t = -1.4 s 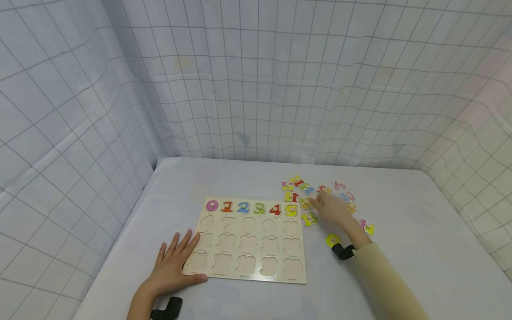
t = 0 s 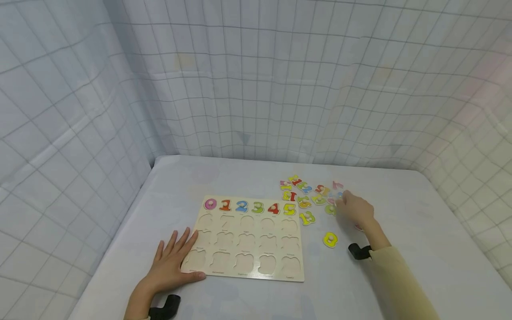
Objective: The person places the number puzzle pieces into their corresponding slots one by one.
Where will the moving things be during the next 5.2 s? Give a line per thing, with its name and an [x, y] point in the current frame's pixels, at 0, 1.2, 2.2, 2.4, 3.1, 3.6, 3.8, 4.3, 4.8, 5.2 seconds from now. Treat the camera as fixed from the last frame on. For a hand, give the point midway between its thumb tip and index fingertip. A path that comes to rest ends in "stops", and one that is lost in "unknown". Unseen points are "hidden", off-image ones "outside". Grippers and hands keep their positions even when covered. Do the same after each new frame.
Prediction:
pink number 7 puzzle piece: [337, 185] [337, 185] [337, 185] [337, 185] [337, 185] [337, 185] [336, 185] [334, 184] [333, 183] [321, 184]
right hand: [333, 203] [197, 218] [196, 215] [196, 216] [207, 218] [279, 182] [306, 180] [329, 182] [326, 182] [314, 186]

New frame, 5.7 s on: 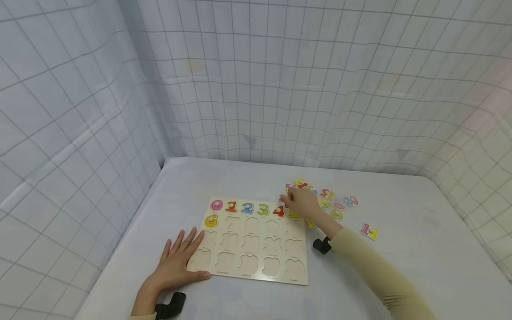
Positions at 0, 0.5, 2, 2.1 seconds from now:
pink number 7 puzzle piece: [282, 198] [239, 214] [232, 222] [232, 223]
right hand: [278, 200] [236, 214] [228, 221] [228, 221]

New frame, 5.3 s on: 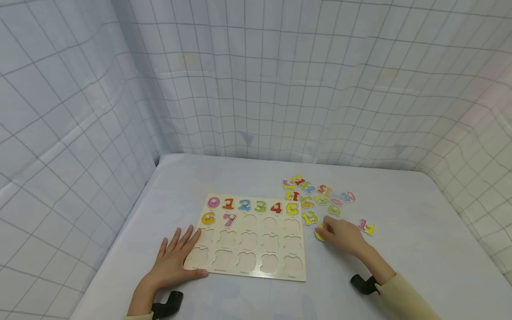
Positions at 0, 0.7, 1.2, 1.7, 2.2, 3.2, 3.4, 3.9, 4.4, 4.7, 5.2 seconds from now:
yellow number 8 puzzle piece: [321, 233] [257, 224] [249, 222] stops
right hand: [313, 232] [250, 222] [241, 221] [239, 220] [239, 220] [242, 224] [246, 226] [268, 233] [304, 222] [323, 211] [325, 207]

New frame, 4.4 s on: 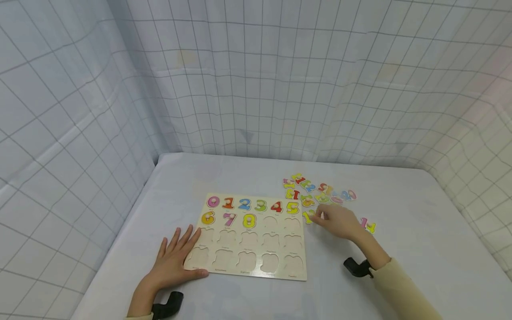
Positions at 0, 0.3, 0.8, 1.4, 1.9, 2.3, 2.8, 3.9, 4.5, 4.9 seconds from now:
green number 9 puzzle piece: [334, 209] [334, 209] [334, 209] [325, 213] [279, 219] [268, 222] stops
right hand: [305, 221] [324, 210] [326, 206] [318, 212] [272, 219] [262, 223] [260, 223] [271, 215] [326, 196] [329, 198]

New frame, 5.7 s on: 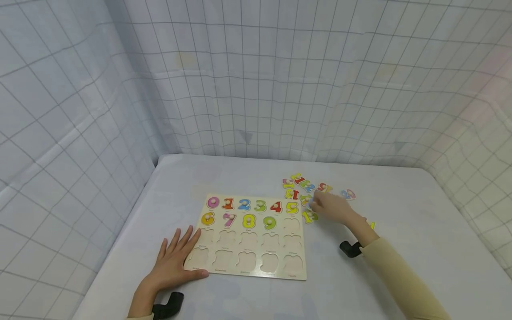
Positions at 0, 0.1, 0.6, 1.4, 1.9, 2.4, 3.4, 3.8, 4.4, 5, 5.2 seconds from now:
blue and pink number 10 puzzle piece: [311, 205] [305, 209] [290, 223] stops
yellow and red number 11 puzzle piece: [298, 179] [298, 179] [298, 179] [298, 179] [298, 179] [294, 178] [295, 175] [275, 183] [213, 239] [201, 237] [201, 237]
right hand: [306, 206] [299, 211] [285, 224] [283, 226] [287, 184] [287, 178] [289, 176] [269, 187] [210, 239] [195, 238] [195, 237]

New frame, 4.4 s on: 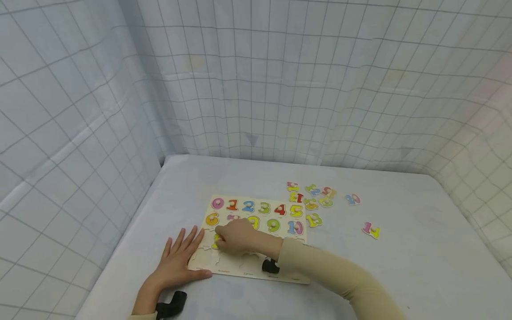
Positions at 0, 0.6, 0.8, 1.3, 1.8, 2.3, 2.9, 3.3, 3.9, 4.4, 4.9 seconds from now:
yellow and red number 11 puzzle piece: [218, 239] [205, 237] stops
green and blue number 12 puzzle piece: [313, 189] [313, 189] [313, 189] [313, 189] [313, 189] [313, 189] [311, 189] [311, 188] [261, 209] [233, 238] [226, 238]
right hand: [214, 239] [200, 238] [200, 237] [199, 237] [206, 236] [264, 194] [307, 186] [305, 187] [256, 210] [229, 238] [221, 239]

